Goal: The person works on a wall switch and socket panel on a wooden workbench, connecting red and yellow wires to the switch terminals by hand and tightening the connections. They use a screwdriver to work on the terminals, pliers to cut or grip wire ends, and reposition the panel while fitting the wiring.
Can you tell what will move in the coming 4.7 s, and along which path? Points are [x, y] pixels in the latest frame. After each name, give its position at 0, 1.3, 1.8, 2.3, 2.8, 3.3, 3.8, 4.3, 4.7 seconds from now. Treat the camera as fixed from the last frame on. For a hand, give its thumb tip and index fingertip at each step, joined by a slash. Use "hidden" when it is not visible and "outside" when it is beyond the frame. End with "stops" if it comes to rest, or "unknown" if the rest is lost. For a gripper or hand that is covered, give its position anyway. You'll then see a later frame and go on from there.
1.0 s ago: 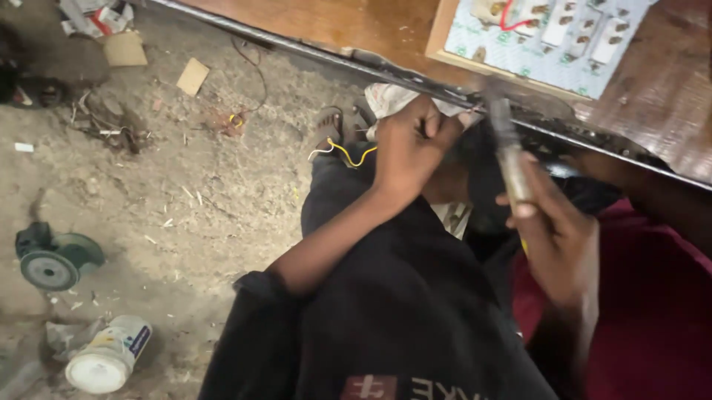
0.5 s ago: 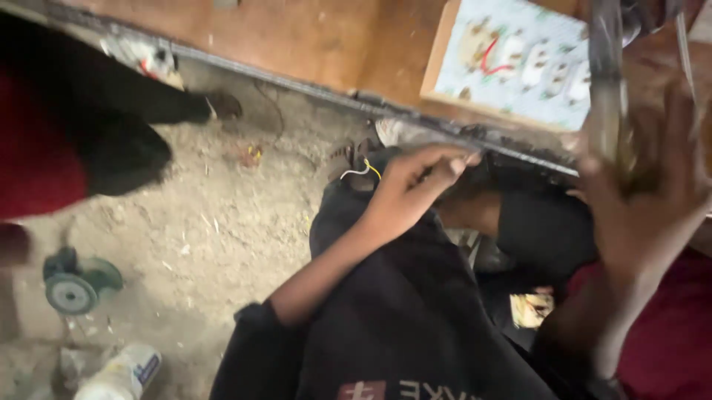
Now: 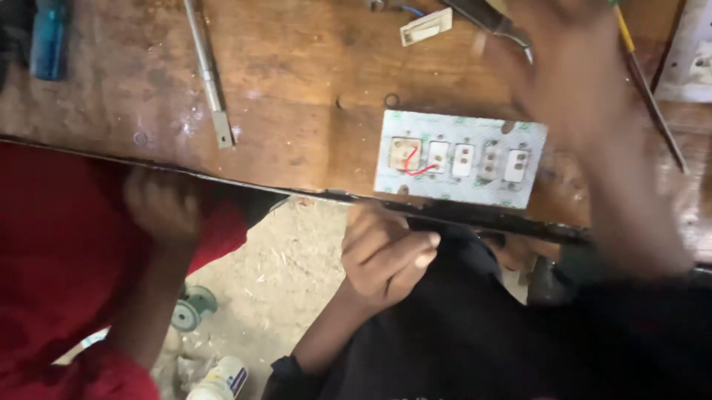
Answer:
white switch and socket panel: [461, 159] [461, 159] [450, 157] [448, 158] [443, 158] [442, 165] [411, 177] [411, 177] [419, 174]
red and yellow wire: [328, 199] [468, 182] hidden hidden hidden hidden [488, 193] [488, 193] [493, 232]
left hand: [434, 248]/[433, 236] [374, 185]/[372, 183] [452, 200]/[427, 126] [454, 203]/[423, 131] [452, 207]/[421, 132] [451, 206]/[420, 134] [351, 207]/[306, 167] [337, 206]/[310, 181] [412, 219]/[354, 131]

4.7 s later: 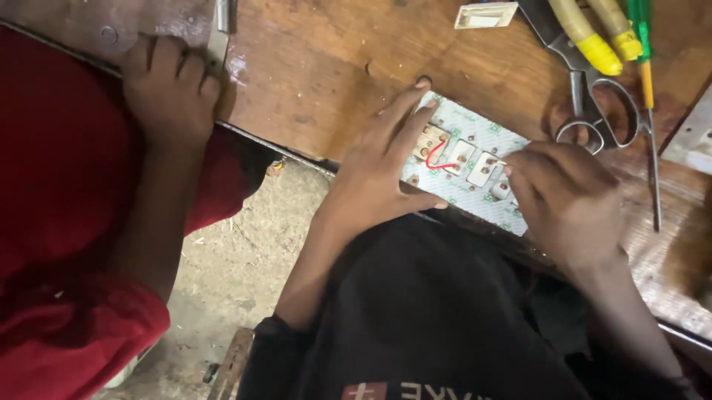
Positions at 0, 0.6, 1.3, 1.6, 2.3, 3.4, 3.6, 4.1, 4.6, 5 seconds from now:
red and yellow wire: [534, 242] [588, 260] [478, 167] [477, 168] [483, 158] [503, 168] [494, 161] [492, 156] [479, 159] [478, 159]
left hand: [442, 209]/[432, 102] [441, 206]/[439, 124] [447, 204]/[434, 100] [450, 202]/[435, 97] [452, 204]/[438, 100] [461, 190]/[469, 120] [462, 187]/[467, 117] [463, 187]/[467, 125] stops
right hand: [509, 169]/[512, 156] [586, 174]/[592, 172] [489, 173]/[490, 163] [491, 171]/[493, 164] [491, 163]/[494, 154] [479, 157]/[484, 155] [476, 158]/[483, 156] [476, 160]/[483, 149] [486, 157]/[489, 152] [484, 160]/[485, 156]

